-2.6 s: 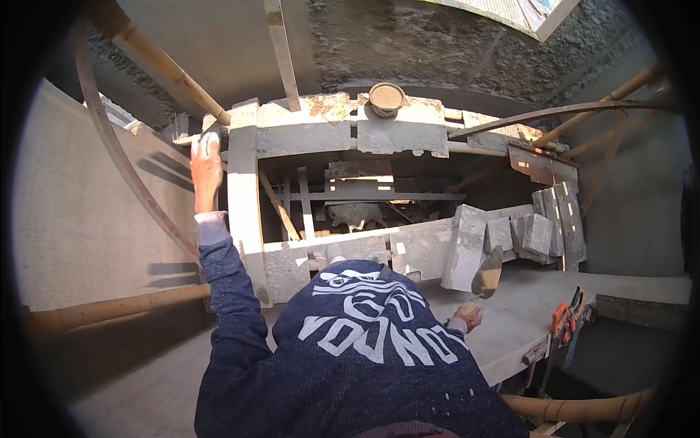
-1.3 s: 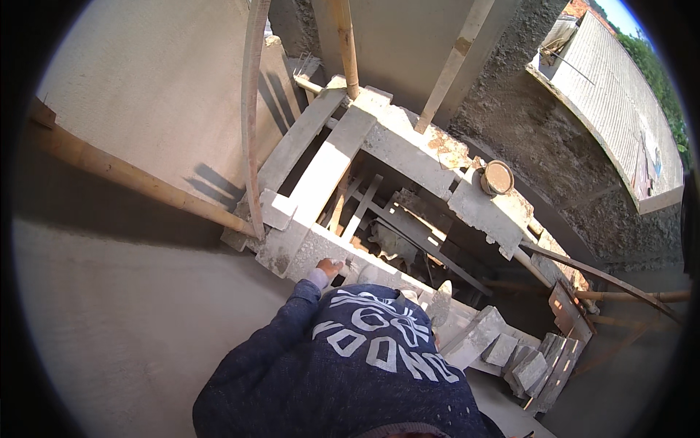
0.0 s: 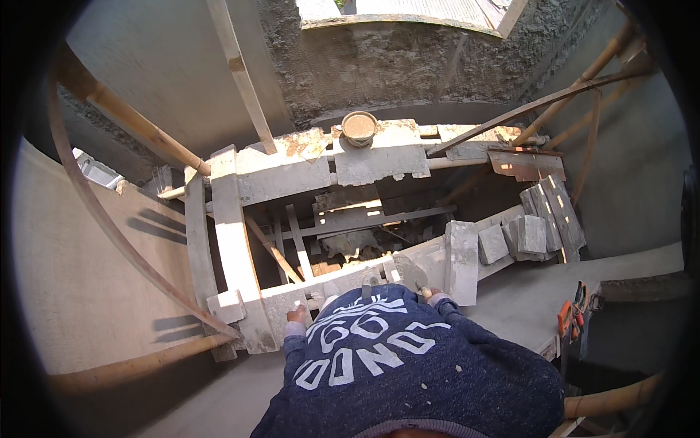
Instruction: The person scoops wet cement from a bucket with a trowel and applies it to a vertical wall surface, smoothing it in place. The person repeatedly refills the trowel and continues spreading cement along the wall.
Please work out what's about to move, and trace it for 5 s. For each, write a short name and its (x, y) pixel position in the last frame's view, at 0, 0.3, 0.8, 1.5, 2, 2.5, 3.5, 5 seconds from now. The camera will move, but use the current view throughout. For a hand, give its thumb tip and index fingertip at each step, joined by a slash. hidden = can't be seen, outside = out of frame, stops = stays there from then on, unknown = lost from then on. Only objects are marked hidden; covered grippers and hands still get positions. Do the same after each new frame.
steel trowel with wooden handle: (412, 275) (418, 269) (397, 266) (391, 243) (351, 178) (342, 123) (353, 159) (366, 139)
left hand: (303, 303)/(304, 309) (314, 313)/(315, 318) (293, 335)/(294, 336) (262, 310)/(266, 313) (242, 174)/(246, 178) (269, 82)/(270, 83) (397, 15)/(397, 13) (417, 22)/(419, 17)
right hand: (422, 304)/(427, 293) (424, 297)/(433, 288) (407, 295)/(417, 283) (393, 276)/(407, 264) (348, 198)/(357, 196) (329, 137)/(342, 140) (323, 156)/(329, 166) (355, 130)/(351, 134)

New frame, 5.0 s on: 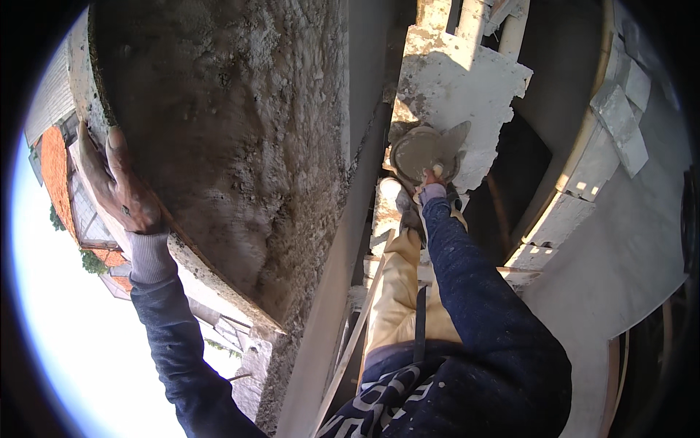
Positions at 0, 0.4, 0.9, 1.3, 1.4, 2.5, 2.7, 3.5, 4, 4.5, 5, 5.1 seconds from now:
steel trowel with wooden handle: (444, 151) (484, 110) (499, 39) (465, 52) (476, 91) (476, 90) (477, 82) hidden hidden outside (467, 85) (458, 78)
small round cement bucket: (421, 157) (438, 113) (462, 62) (469, 64) stops
left hand: (113, 134)/(86, 122) (123, 124)/(87, 119) (120, 124)/(86, 118) (118, 123)/(83, 118) (116, 126)/(85, 121) (118, 149)/(88, 123) (121, 139)/(89, 127) unknown
right hand: (426, 169)/(427, 172) (459, 128)/(459, 132) (472, 49)/(469, 52) (443, 91)/(460, 90) (465, 131)/(483, 127) (472, 129)/(485, 123) (472, 126)/(484, 120) unknown

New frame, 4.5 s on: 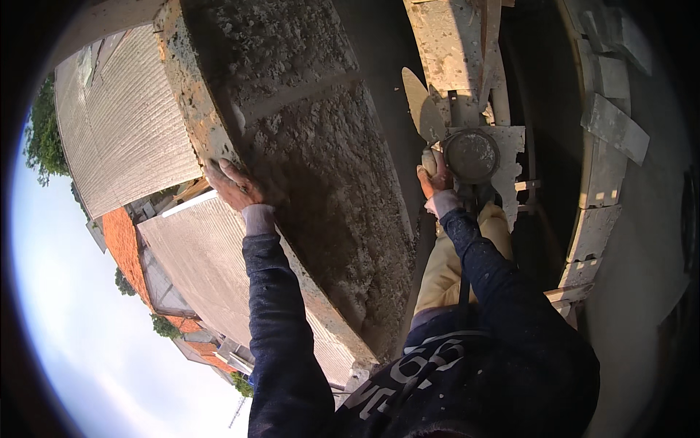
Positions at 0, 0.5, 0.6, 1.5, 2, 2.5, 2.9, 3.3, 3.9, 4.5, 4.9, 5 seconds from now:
steel trowel with wooden handle: (425, 115) (477, 165) (470, 161) (455, 63) (208, 25) (218, 12) (217, 29) (364, 5) (390, 103) (367, 132) (422, 149) (477, 168)
left hand: (224, 163)/(207, 161) (202, 175)/(192, 166) (199, 167)/(195, 162) (224, 164)/(205, 163) (232, 161)/(212, 160) (232, 162)/(210, 161) (229, 163)/(209, 163) (229, 163)/(208, 162) (229, 161)/(209, 161) (228, 154)/(207, 156) (227, 158)/(208, 159) (224, 161)/(205, 159)
right hand: (421, 169)/(434, 150) (487, 188)/(491, 177) (476, 186)/(480, 174) (449, 119)/(459, 102) (221, 80)/(237, 49) (222, 59)/(236, 40) (238, 58)/(231, 52) (312, 56)/(336, 40) (381, 156)/(389, 139) (378, 174)/(380, 163) (444, 190)/(450, 172) (490, 198)/(499, 182)

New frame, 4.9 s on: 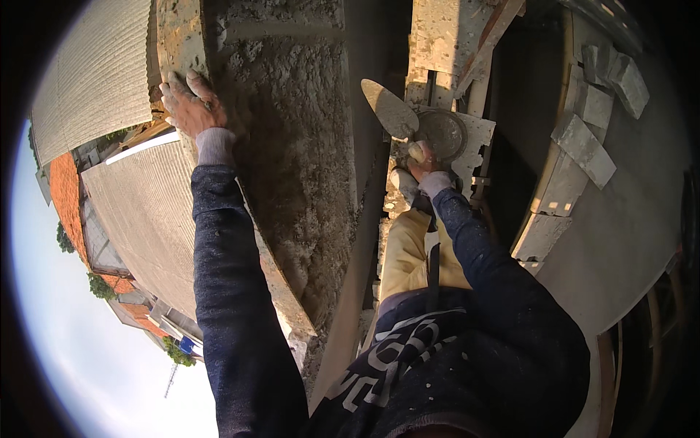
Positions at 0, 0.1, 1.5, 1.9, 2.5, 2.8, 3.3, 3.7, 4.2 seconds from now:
steel trowel with wooden handle: (395, 115) (443, 148) (435, 72) (243, 64) (251, 60) (243, 69) (372, 30) (251, 73) (247, 80)
right hand: (409, 160)/(418, 145) (451, 179)/(463, 167) (394, 138)/(410, 119) (235, 135)/(249, 110) (248, 125)/(255, 108) (259, 132)/(257, 113) (338, 103)/(350, 78) (246, 145)/(262, 115) (277, 115)/(270, 124)

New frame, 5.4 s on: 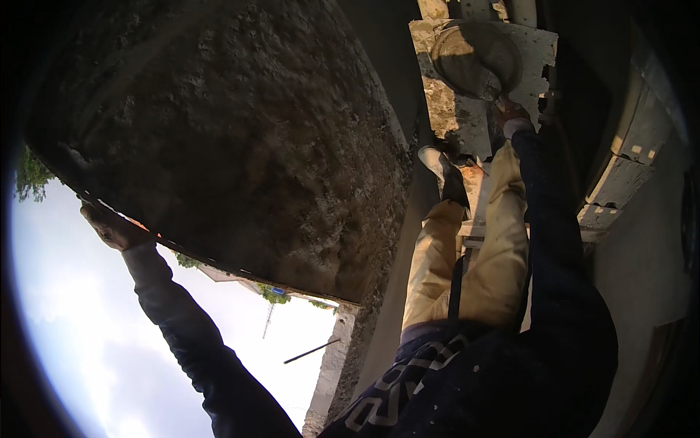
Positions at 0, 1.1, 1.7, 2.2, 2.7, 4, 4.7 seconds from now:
steel trowel with wooden handle: (481, 79) (59, 146) (59, 136) (41, 144) hidden (575, 175) (600, 201)
left hand: (88, 206)/(96, 186) (102, 173)/(94, 174) (101, 181)/(94, 179) unknown
right hand: (494, 107)/(503, 97) (102, 208)/(99, 174) (92, 188)/(98, 151) (80, 191)/(87, 154) (60, 156)/(56, 123) (571, 217)/(579, 208) (594, 230)/(601, 228)

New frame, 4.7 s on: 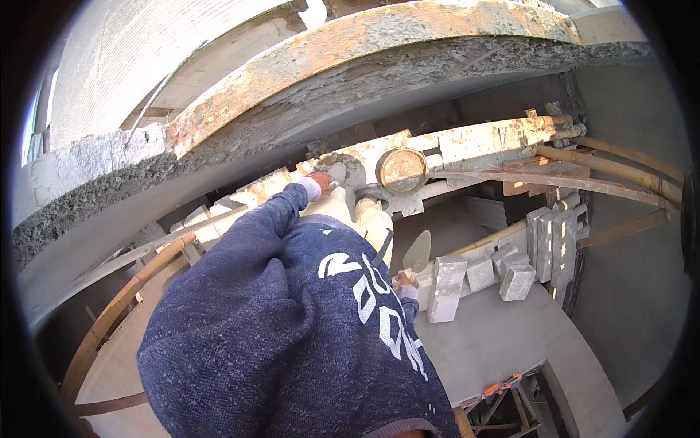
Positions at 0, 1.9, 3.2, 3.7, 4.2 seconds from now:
steel trowel with wooden handle: (417, 256) (398, 254) (428, 187) (395, 187) (398, 179)
left hand: (340, 186)/(327, 185) (285, 188)/(286, 184) (389, 162)/(388, 154) (381, 174)/(383, 161) (358, 180)/(356, 173)
right hand: (401, 271)/(403, 274) (379, 271)/(386, 274) (424, 207)/(430, 203) (385, 202)/(389, 205) (380, 194)/(382, 197)

